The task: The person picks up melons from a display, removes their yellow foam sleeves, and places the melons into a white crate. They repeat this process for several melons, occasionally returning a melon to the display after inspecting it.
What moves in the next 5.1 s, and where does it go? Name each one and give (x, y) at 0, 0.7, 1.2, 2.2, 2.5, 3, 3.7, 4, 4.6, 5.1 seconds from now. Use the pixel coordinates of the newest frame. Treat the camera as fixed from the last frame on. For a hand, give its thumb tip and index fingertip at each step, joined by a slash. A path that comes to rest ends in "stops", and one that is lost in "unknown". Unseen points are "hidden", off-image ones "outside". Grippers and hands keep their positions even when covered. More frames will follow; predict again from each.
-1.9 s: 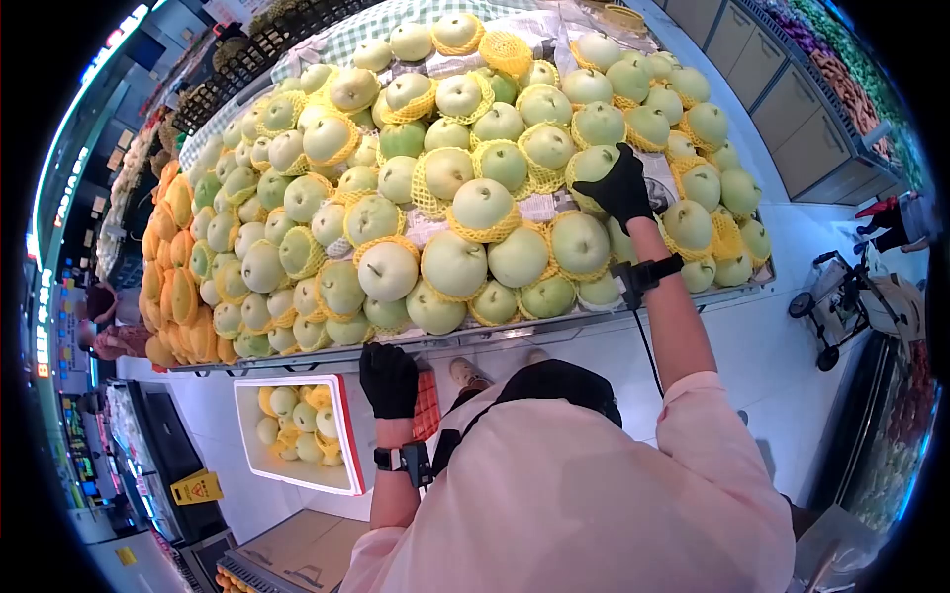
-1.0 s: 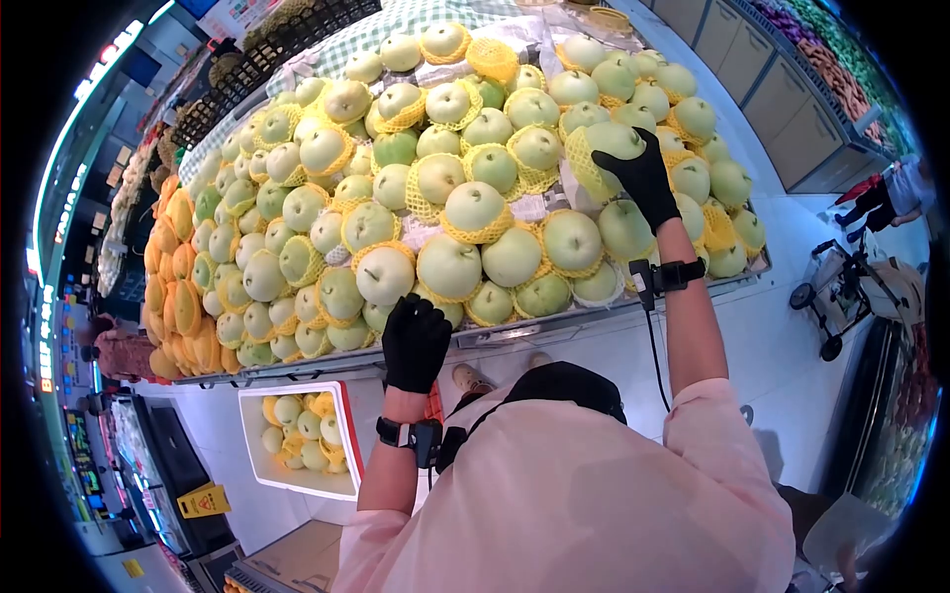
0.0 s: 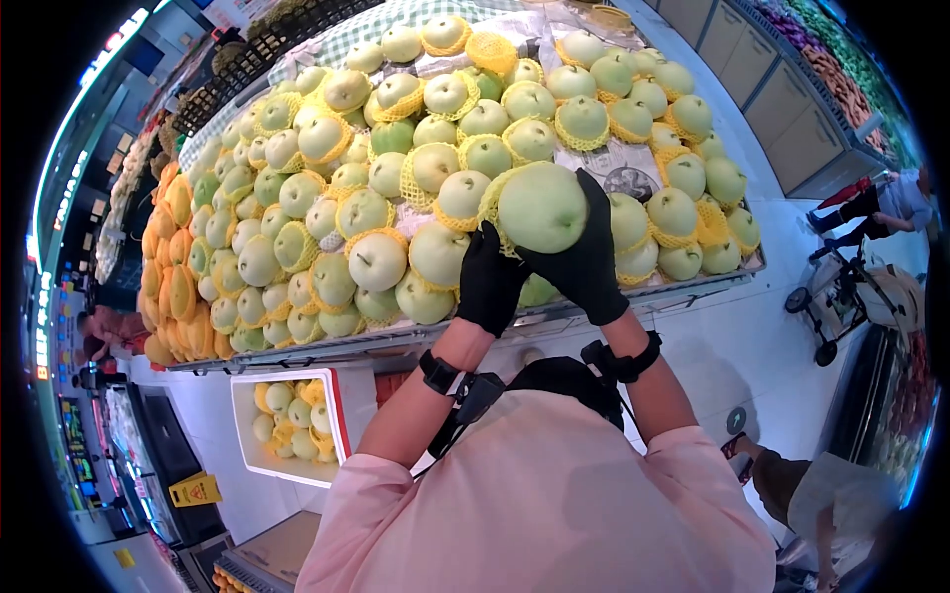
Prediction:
large pale green melon: (542, 208) (578, 191) (536, 219) (446, 270) (412, 296) (331, 340) (271, 388) (266, 406) (288, 405) (302, 394)
pale yellow foam net sleeve: (491, 208) (452, 239) (449, 241) (455, 258) (381, 302) (212, 360) (209, 414) (186, 437) (231, 422) (247, 415)
left hand: (491, 222)/(507, 210) (418, 256)/(443, 238) (437, 267)/(441, 245) (438, 301)/(437, 263) (398, 320)/(402, 290) (330, 377)/(302, 336) (272, 410)/(252, 388) (268, 418)/(254, 411) (291, 405)/(278, 407) (308, 399)/(285, 397)
right hand: (521, 246)/(580, 175) (531, 226)/(578, 171) (557, 227)/(542, 200) (478, 289)/(486, 216) (429, 332)/(422, 250) (327, 381)/(320, 308) (273, 380)/(264, 359) (277, 381)/(271, 355) (316, 377)/(312, 355) (317, 379)/(316, 359)

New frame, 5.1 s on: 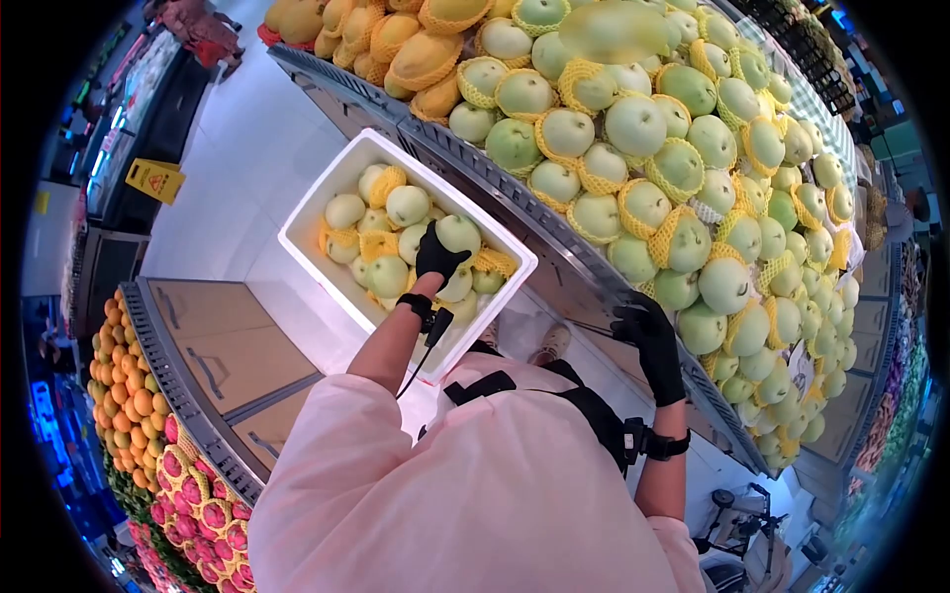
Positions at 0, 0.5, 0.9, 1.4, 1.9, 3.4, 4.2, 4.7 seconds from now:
pale yellow foam net sleeve: (475, 248) (453, 258) stops
pale green melon: (811, 202) (811, 202) (811, 202) (811, 202) (811, 202) (807, 195) (824, 212) (794, 244)
golden yellow foam net sleeve: (802, 212) (802, 212) (802, 212) (802, 212) (802, 212) hidden (808, 211) (780, 228)
left hand: (468, 255)/(435, 222) (438, 256)/(429, 271) (515, 270)/(502, 288) (591, 237)/(587, 257) (663, 234)/(658, 259) (626, 181)/(623, 206) (659, 183)/(652, 205) (772, 230)/(777, 228)
right hand: (627, 321)/(631, 295) (646, 319)/(640, 341) (681, 334)/(669, 349) (735, 337)/(724, 356) (786, 344)/(780, 349) (792, 189)/(822, 186) (819, 209)/(844, 207) (783, 252)/(826, 233)

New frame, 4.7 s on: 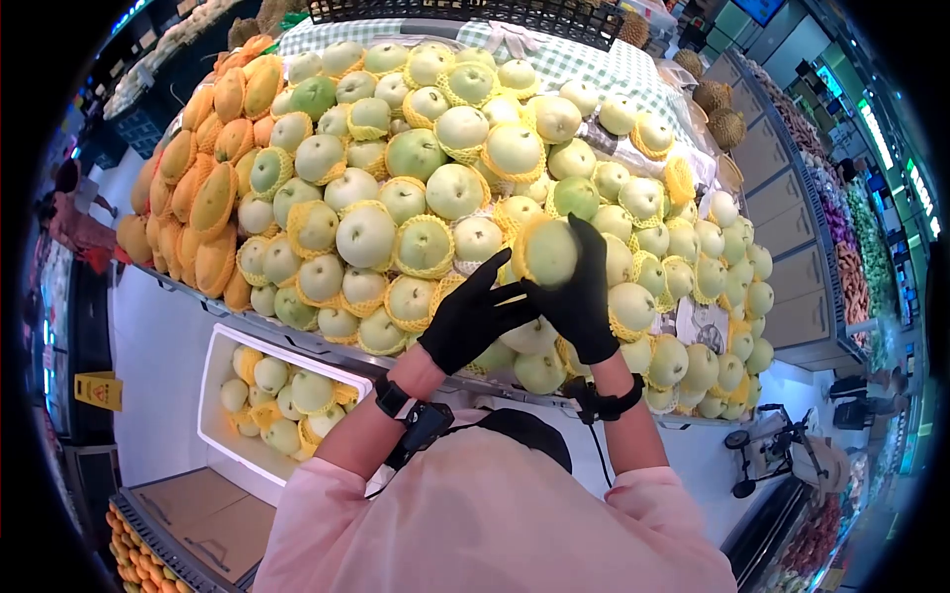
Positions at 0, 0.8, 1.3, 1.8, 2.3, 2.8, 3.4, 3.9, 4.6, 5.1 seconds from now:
pale green melon: (552, 252) (534, 279) (571, 298) (578, 328) (472, 363) (369, 413) (325, 443) (285, 430) (260, 407) (262, 408)
golden yellow foam net sleeve: (524, 249) (515, 252) (505, 286) (482, 312) (410, 354) (344, 415) (304, 420) (295, 414) (262, 411) (247, 409)
left hand: (489, 273)/(511, 257) (500, 295)/(510, 274) (477, 297)/(504, 282) (452, 335)/(466, 321) (405, 381)/(381, 349) (376, 446)/(347, 402) (350, 472)/(301, 417) (292, 443)/(272, 414) (272, 406)/(248, 400) (254, 413)/(245, 413)
right hand: (529, 278)/(572, 220) (520, 320)/(567, 261) (565, 335)/(576, 290) (577, 364)/(573, 316) (465, 403)/(487, 332) (381, 438)/(363, 393) (334, 465)/(314, 422) (343, 462)/(316, 430) (415, 453)/(408, 426) (434, 446)/(432, 435)

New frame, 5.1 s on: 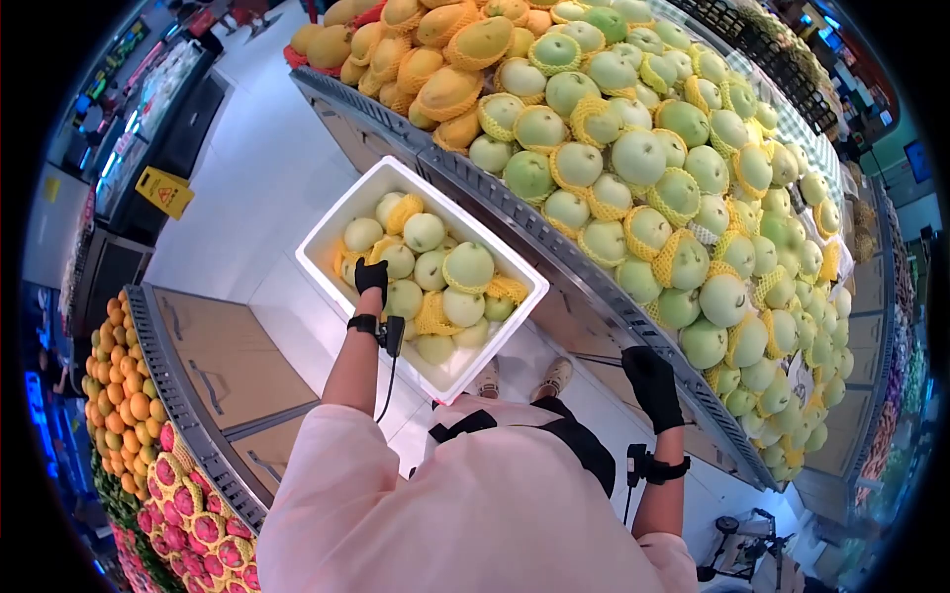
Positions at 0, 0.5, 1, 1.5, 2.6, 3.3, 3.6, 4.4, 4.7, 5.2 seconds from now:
golden yellow foam net sleeve: (830, 261) (830, 261) (830, 261) (830, 261) (830, 261) (830, 261) (831, 260) (808, 274) (797, 286) (768, 279)
left hand: (386, 260)/(371, 256) (453, 302)/(450, 304) (506, 323)/(498, 327) (569, 333)/(562, 334) (710, 270)/(708, 291) (708, 256)/(707, 280) (708, 259)/(706, 281) (784, 285)/(789, 275) (771, 282)/(776, 273) (767, 292)/(768, 280)
right hand: (627, 363)/(628, 353) (644, 372)/(641, 370) (664, 372)/(658, 387) (704, 365)/(696, 371) (795, 371)/(788, 381) (826, 313)/(840, 306) (830, 275)/(835, 270) (822, 330)/(824, 311) (818, 333)/(812, 319) (793, 333)/(797, 314)

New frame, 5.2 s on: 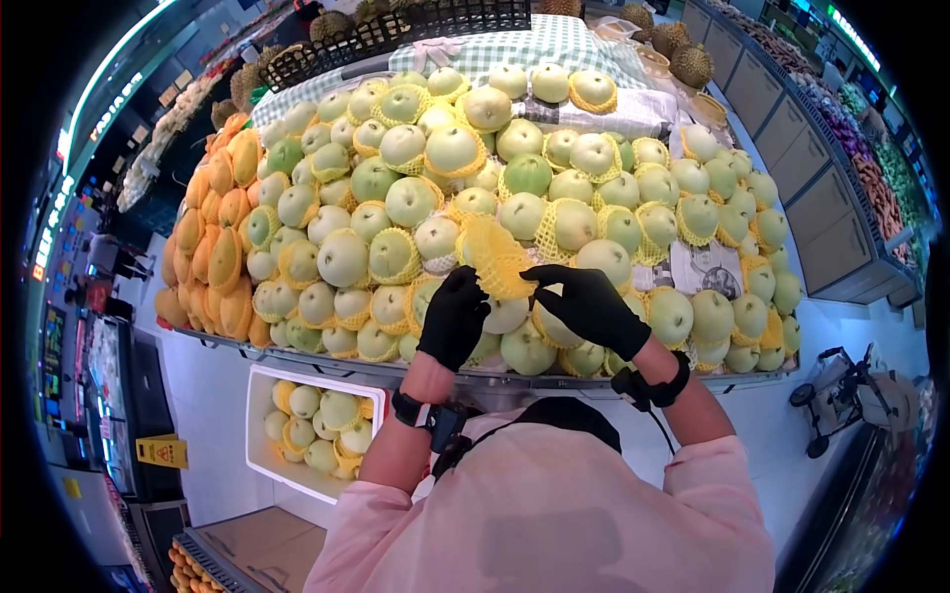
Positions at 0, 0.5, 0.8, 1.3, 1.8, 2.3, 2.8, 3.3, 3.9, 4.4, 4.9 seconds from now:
golden yellow foam net sleeve: (494, 258) (491, 276) (478, 285) (386, 327) (385, 328) (368, 357) (355, 372) (347, 370) (367, 353) (398, 337) (344, 382)
creamy pale green melon: (551, 83) (551, 83) (551, 83) (551, 83) (551, 83) (551, 83) (551, 83) (544, 80) (546, 76) (570, 147) (481, 272)
left hand: (481, 284)/(480, 269) (477, 302)/(478, 292) (473, 303)/(470, 282) (424, 350)/(420, 339) (432, 352)/(427, 341) (417, 370)/(410, 362) (399, 381)/(393, 376) (387, 375)/(382, 372) (405, 364)/(396, 351) (432, 359)/(425, 343) (372, 407)/(367, 391)
right hand: (543, 297)/(528, 274) (521, 301)/(518, 290) (522, 293)/(509, 273) (631, 246)/(632, 231) (613, 275)/(632, 237) (597, 171)/(602, 133) (573, 123)/(581, 89) (541, 93)/(544, 66) (540, 92)/(549, 55) (560, 174)/(580, 113) (438, 321)/(458, 263)

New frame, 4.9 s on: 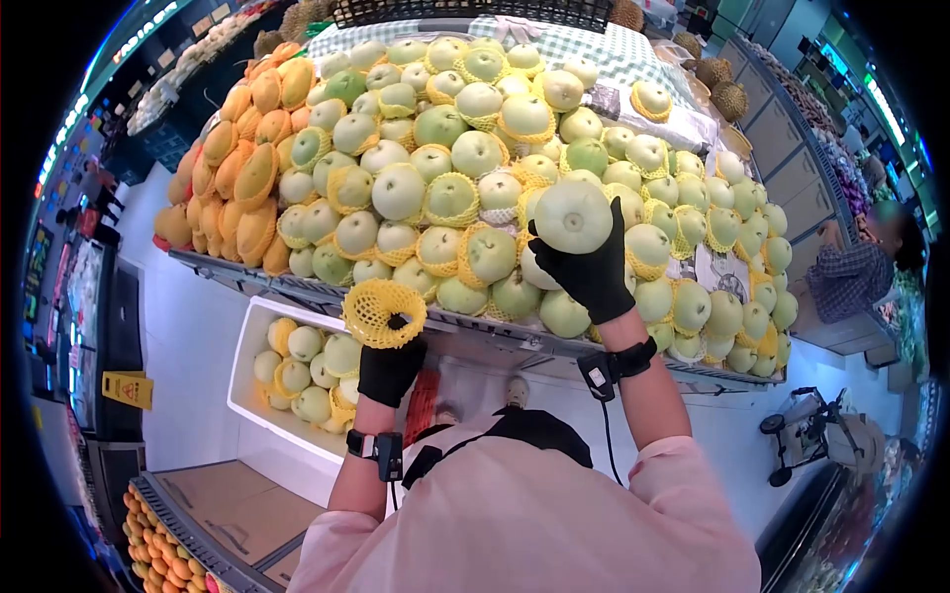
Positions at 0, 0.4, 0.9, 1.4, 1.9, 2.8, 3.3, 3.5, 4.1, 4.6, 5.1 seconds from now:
golden yellow foam net sleeve: (384, 313) (335, 348) (319, 371) (353, 375) (326, 399) (332, 405) (332, 405) (332, 405) hidden hidden hidden
creamy pale green melon: (573, 218) (454, 294) (384, 336) (396, 354) (434, 356) (328, 391) (360, 419) (361, 422) (361, 426) hidden hidden
left hand: (414, 342)/(411, 325) (363, 374)/(358, 361) (343, 394)/(338, 382) (358, 407)/(358, 398) (305, 399)/(307, 399) (356, 403)/(341, 371) (374, 431)/(370, 412) (378, 430)/(375, 415) (360, 383)/(356, 393) (361, 371)/(359, 388) (402, 369)/(397, 374)
right hand: (534, 251)/(566, 202) (440, 319)/(465, 275) (391, 355)/(408, 296) (416, 344)/(420, 320) (458, 341)/(455, 331) (340, 390)/(356, 371) (425, 376)/(424, 364) (433, 380)/(431, 370) (481, 369)/(481, 382) (517, 360)/(526, 368) (565, 337)/(555, 336)

